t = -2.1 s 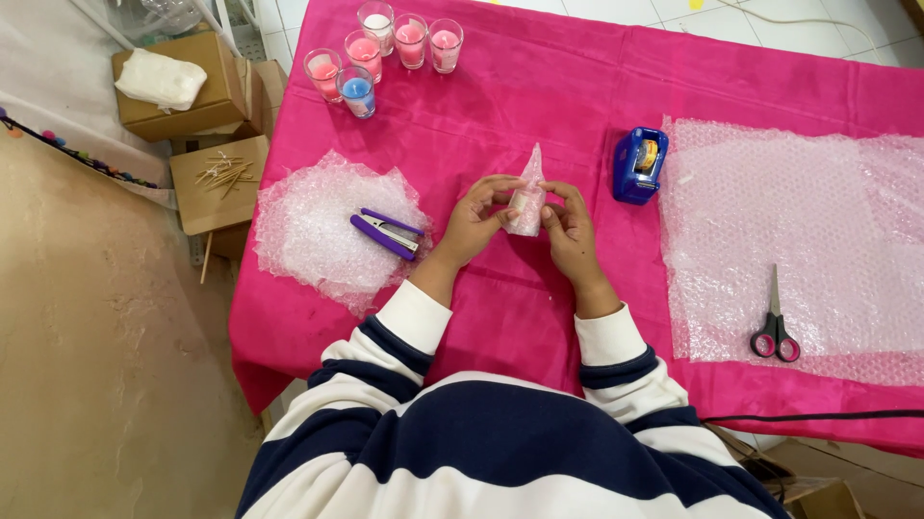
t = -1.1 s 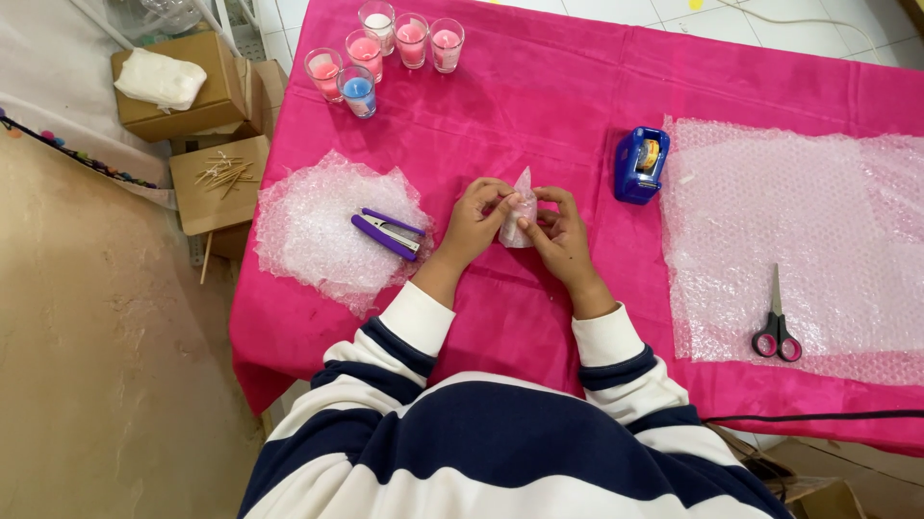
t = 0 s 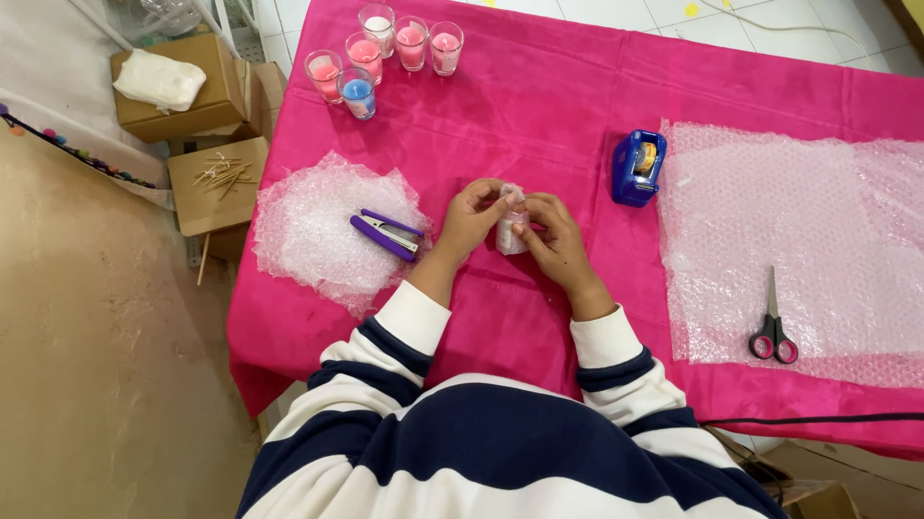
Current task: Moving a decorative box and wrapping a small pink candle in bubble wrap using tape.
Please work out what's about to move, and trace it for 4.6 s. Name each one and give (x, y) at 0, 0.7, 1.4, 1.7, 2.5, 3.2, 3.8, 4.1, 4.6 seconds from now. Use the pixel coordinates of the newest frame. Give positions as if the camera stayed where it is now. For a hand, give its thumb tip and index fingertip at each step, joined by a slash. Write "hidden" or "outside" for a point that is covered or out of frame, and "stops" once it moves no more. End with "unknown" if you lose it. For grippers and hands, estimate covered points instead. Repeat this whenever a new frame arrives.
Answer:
small pink candle in bubble wrap: (511, 228) (514, 228) (514, 226) (517, 222) (516, 221) (520, 221) (519, 220) (516, 213) (515, 208)
right hand: (517, 223)/(517, 207) (521, 216)/(523, 201) (518, 218)/(527, 201) (523, 217)/(531, 204) (526, 218)/(530, 201) (539, 209)/(535, 209) (529, 212)/(540, 203) (549, 198)/(565, 185) (647, 170)/(657, 178)

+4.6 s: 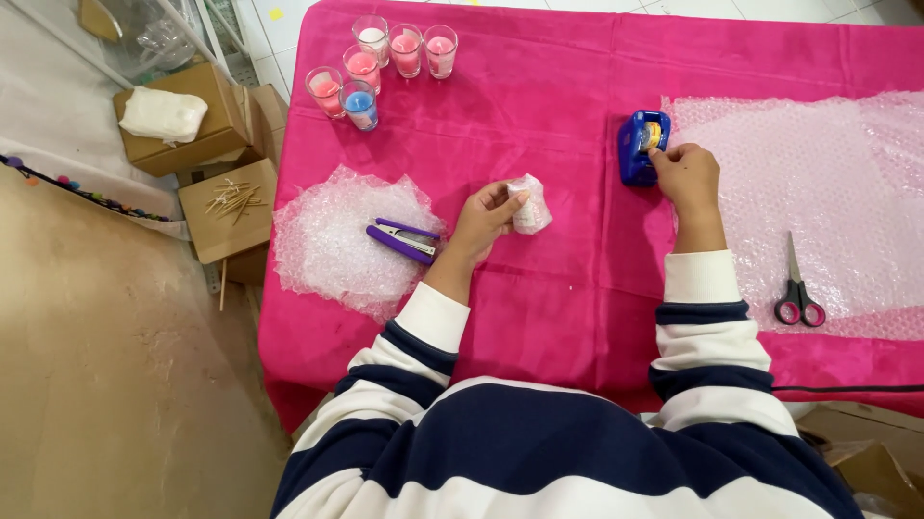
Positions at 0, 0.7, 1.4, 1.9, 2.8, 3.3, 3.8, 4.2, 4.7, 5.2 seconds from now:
small pink candle in bubble wrap: (528, 205) (531, 205) (532, 204) (533, 203) (533, 201) (530, 193) (523, 186) stops
left hand: (525, 194)/(523, 183) (529, 196)/(526, 185) (530, 194)/(526, 184) (532, 193)/(528, 183) (532, 191)/(529, 182) (526, 182)/(522, 173) (516, 180)/(509, 161) stops
right hand: (653, 152)/(664, 159) (662, 151)/(667, 158) (665, 154)/(672, 162) (660, 162)/(662, 170) (648, 174)/(648, 179) (630, 164)/(630, 167) (552, 172)/(552, 160) (540, 174)/(548, 143) (528, 176)/(543, 146) (527, 180)/(544, 152)

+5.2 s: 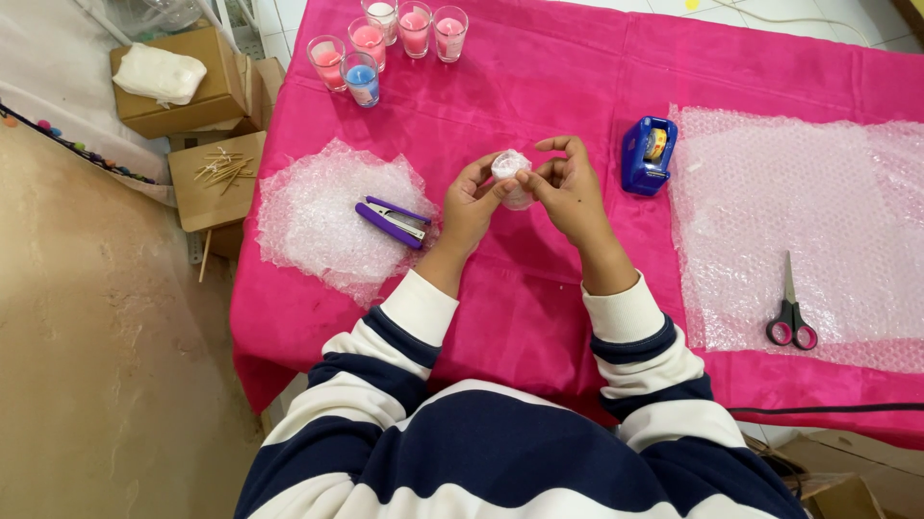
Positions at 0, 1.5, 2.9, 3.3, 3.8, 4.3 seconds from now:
small pink candle in bubble wrap: (513, 179) (505, 183) (571, 213) (679, 208) (666, 208) (686, 208)
left hand: (518, 182)/(504, 153) (498, 163)/(505, 167) (545, 211)/(566, 186) (529, 188)/(538, 170) stops
right hand: (521, 175)/(542, 147) (525, 181)/(525, 160) (562, 229)/(582, 196) (666, 204)/(702, 203) (646, 214)/(689, 207) (668, 215)/(713, 205)

